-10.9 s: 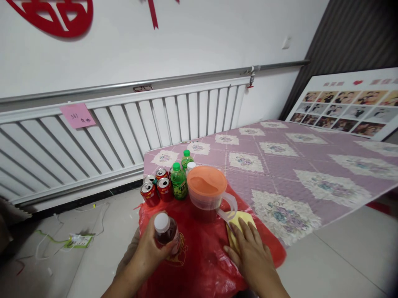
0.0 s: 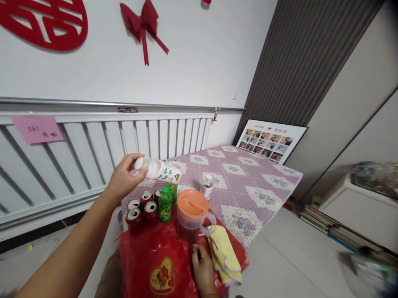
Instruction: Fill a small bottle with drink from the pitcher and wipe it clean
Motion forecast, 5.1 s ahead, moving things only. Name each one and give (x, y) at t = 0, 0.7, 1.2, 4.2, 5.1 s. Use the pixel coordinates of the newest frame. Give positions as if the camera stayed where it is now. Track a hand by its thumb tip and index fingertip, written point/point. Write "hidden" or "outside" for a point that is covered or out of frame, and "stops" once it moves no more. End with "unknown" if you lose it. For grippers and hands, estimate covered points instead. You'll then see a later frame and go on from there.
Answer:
small empty clear bottle with white label: (160, 171) (156, 265) (155, 262) (154, 260) (155, 257)
white bottle cap: (139, 164) (156, 245) stops
left hand: (146, 168)/(144, 157) (156, 254)/(162, 235) (158, 264)/(156, 238) (159, 256)/(159, 243) (162, 258)/(161, 242)
right hand: (194, 247)/(191, 246) (191, 248)/(189, 247) (185, 244)/(183, 238) (155, 259)/(152, 236) (153, 254)/(161, 225)

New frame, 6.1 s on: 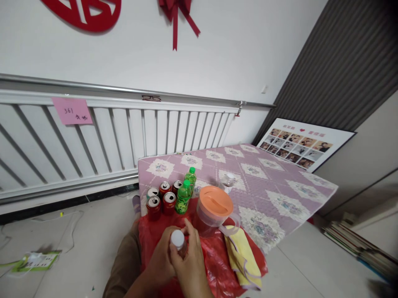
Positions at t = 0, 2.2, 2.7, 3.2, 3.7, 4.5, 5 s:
small empty clear bottle with white label: (178, 248) (179, 258) (180, 247) (181, 247) (182, 246) (181, 246) (180, 250)
white bottle cap: (178, 238) (180, 237) (180, 235) (181, 235) (181, 235) (180, 235) (216, 252)
left hand: (183, 248)/(183, 233) (163, 212)/(163, 229) (182, 259)/(174, 224) (184, 246)/(185, 230) (186, 246)/(185, 229) (186, 247)/(184, 229) (181, 252)/(177, 230)
right hand: (178, 244)/(184, 220) (205, 222)/(203, 241) (182, 240)/(189, 219) (180, 241)/(179, 223) (182, 240)/(185, 218) (179, 240)/(185, 219) (213, 249)/(213, 248)

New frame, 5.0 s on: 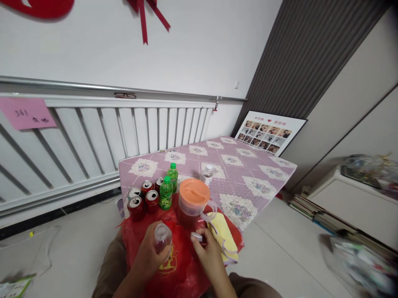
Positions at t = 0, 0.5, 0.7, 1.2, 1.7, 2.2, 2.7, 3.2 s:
white bottle cap: (197, 237) (198, 252) (199, 251) stops
clear pitcher with orange lid: (193, 203) (193, 203) (193, 203) (193, 203) (193, 203) (189, 199) (197, 202) (202, 233)
right hand: (193, 234)/(195, 234) (198, 249)/(198, 253) (200, 245)/(198, 248) (206, 237)/(206, 228) (211, 201)/(207, 209) (202, 193)/(202, 204) (216, 189)/(222, 205) (220, 211)/(233, 228)

